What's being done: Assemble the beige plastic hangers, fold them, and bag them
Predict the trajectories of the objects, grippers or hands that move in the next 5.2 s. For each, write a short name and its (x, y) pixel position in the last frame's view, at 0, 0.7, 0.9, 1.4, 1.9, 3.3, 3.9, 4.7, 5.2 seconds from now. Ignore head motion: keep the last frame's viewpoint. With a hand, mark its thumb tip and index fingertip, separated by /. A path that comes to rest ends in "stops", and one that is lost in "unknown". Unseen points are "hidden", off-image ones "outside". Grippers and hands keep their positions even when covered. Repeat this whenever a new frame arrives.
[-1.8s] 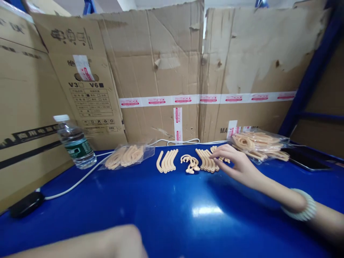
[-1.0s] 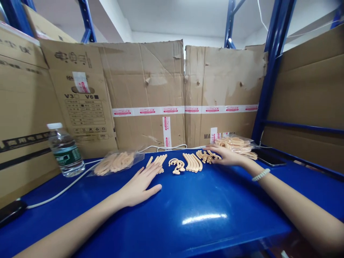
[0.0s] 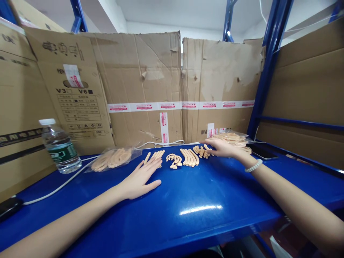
beige plastic hanger arm: (146, 159) (146, 159) (146, 159) (146, 159) (146, 159) hidden (148, 156) (143, 157) (171, 159)
beige plastic hanger hook: hidden hidden hidden hidden hidden hidden hidden (172, 137) (187, 152)
left hand: (161, 180)/(163, 162) (176, 168)/(182, 162) (178, 164)/(181, 162) (174, 166)/(179, 158) (150, 169)/(154, 163) (157, 164)/(157, 151) (149, 164)/(153, 157) (147, 164)/(148, 167) (172, 174)/(172, 168)
right hand: (206, 151)/(199, 145) (191, 164)/(185, 160) (201, 151)/(197, 149) (205, 157)/(198, 146) (199, 154)/(194, 149) (180, 151)/(176, 147) (169, 148)/(172, 146) (174, 139)/(176, 139) (179, 167)/(180, 164)

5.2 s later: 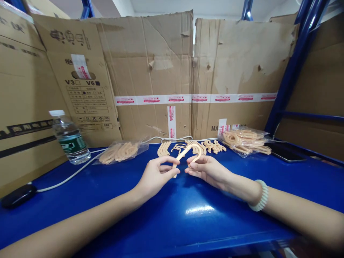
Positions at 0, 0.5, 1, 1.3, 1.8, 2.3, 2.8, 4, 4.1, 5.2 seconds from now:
beige plastic hanger arm: (180, 156) (162, 164) (163, 166) (164, 172) (163, 169) (168, 162) (167, 161) (165, 162) stops
beige plastic hanger hook: (198, 149) (194, 154) (191, 156) (192, 157) (194, 157) (183, 156) (182, 154) (176, 165) stops
beige plastic hanger arm: hidden hidden hidden hidden hidden hidden (192, 146) (194, 152) (196, 153) (195, 157)
left hand: (181, 172)/(181, 166) (183, 174)/(174, 172) (182, 175)/(177, 174) (185, 178)/(178, 178) (185, 177)/(179, 174) (187, 178)/(179, 171) (189, 176)/(179, 169) (188, 179)/(180, 171) (187, 179)/(179, 172) (187, 181)/(181, 174)
right hand: (189, 165)/(189, 162) (186, 169)/(187, 169) (186, 171)/(187, 172) (186, 173)/(189, 174) (183, 174)/(188, 173) (196, 145)/(190, 150) (195, 154)/(193, 156) (188, 171)/(188, 152) (188, 168)/(187, 155) (187, 178)/(187, 168)

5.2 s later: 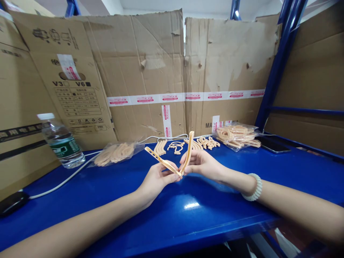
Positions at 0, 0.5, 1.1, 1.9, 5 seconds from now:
beige plastic hanger arm: (162, 161) (163, 159) (163, 157) (170, 171) (167, 164)
beige plastic hanger hook: (172, 164) (174, 159) (174, 151) (187, 156) (187, 154)
beige plastic hanger arm: (189, 153) (191, 154) (194, 151) (201, 167) (197, 163)
left hand: (183, 176)/(177, 170) (183, 177)/(178, 171) (180, 169)/(175, 166) (162, 171)/(160, 169) unknown
right hand: (183, 173)/(182, 164) (182, 176)/(183, 167) (184, 167)/(187, 159) (210, 168)/(210, 165) (209, 161)/(204, 163)

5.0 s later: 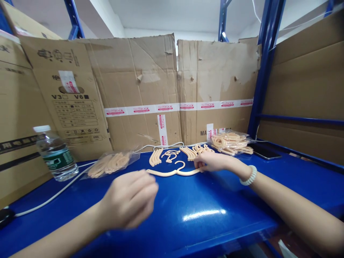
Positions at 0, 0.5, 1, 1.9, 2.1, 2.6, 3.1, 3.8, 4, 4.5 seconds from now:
beige plastic hanger arm: hidden hidden (153, 157) (156, 150) (171, 155) (157, 164) (153, 171) (155, 178) stops
beige plastic hanger hook: hidden hidden (174, 147) (173, 145) (176, 145) (181, 151) (176, 160) (178, 159) stops
right hand: (203, 170)/(199, 172) (199, 169)/(196, 169) (178, 154)/(176, 151) (175, 151)/(181, 152) (177, 155)/(181, 155) (176, 167)/(178, 166) (174, 173)/(175, 174) stops

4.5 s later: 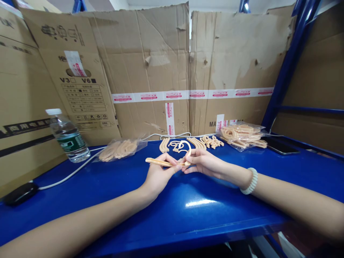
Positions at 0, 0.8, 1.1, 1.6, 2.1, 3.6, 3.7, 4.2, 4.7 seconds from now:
beige plastic hanger arm: (162, 163) (164, 164) (163, 163) (162, 161) (162, 159) (166, 157) (166, 157) (164, 156) (164, 154)
beige plastic hanger hook: (189, 146) (189, 147) (190, 147) (191, 146) (191, 147) (184, 150) (184, 150) (178, 149) (181, 147)
beige plastic hanger arm: hidden hidden hidden hidden hidden (197, 143) (196, 142) (193, 138) (180, 143)
right hand: (184, 159)/(187, 161) (181, 161)/(189, 161) (182, 161)/(189, 161) (183, 161)/(189, 160) (184, 161)/(189, 161) (197, 144)/(196, 144) (198, 148)/(195, 147) (197, 137)/(195, 137) (189, 152)/(188, 141)

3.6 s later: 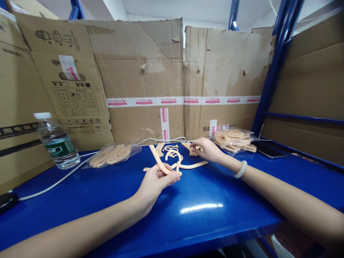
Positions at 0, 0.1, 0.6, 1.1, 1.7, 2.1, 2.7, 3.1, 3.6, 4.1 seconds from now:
beige plastic hanger arm: (160, 163) (159, 163) (158, 161) (157, 160) (156, 163) (156, 165) (155, 165) (155, 163) (148, 151) (161, 167)
beige plastic hanger hook: (177, 156) (178, 155) (172, 154) (174, 152) (172, 155) (170, 165) (168, 165) (169, 159) (163, 139) (180, 149)
beige plastic hanger arm: (191, 148) (190, 147) (187, 143) (173, 149) (185, 150) (186, 150) (185, 153) (187, 155) (187, 152) (192, 164)
left hand: (182, 172)/(172, 168) (182, 172)/(172, 168) (181, 170)/(171, 168) (179, 170)/(172, 168) (181, 173)/(175, 170) (183, 176)/(175, 174) (183, 177)/(176, 175) (178, 174)/(171, 171) (163, 155)/(162, 153) (150, 164)/(148, 163)
right hand: (190, 149)/(190, 149) (192, 153)/(189, 152) (190, 142)/(189, 142) (182, 157)/(182, 146) (180, 166)/(179, 161) (182, 169)/(181, 163) (182, 173)/(180, 167) (175, 176)/(177, 169) (189, 153)/(189, 149) (201, 163)/(199, 159)

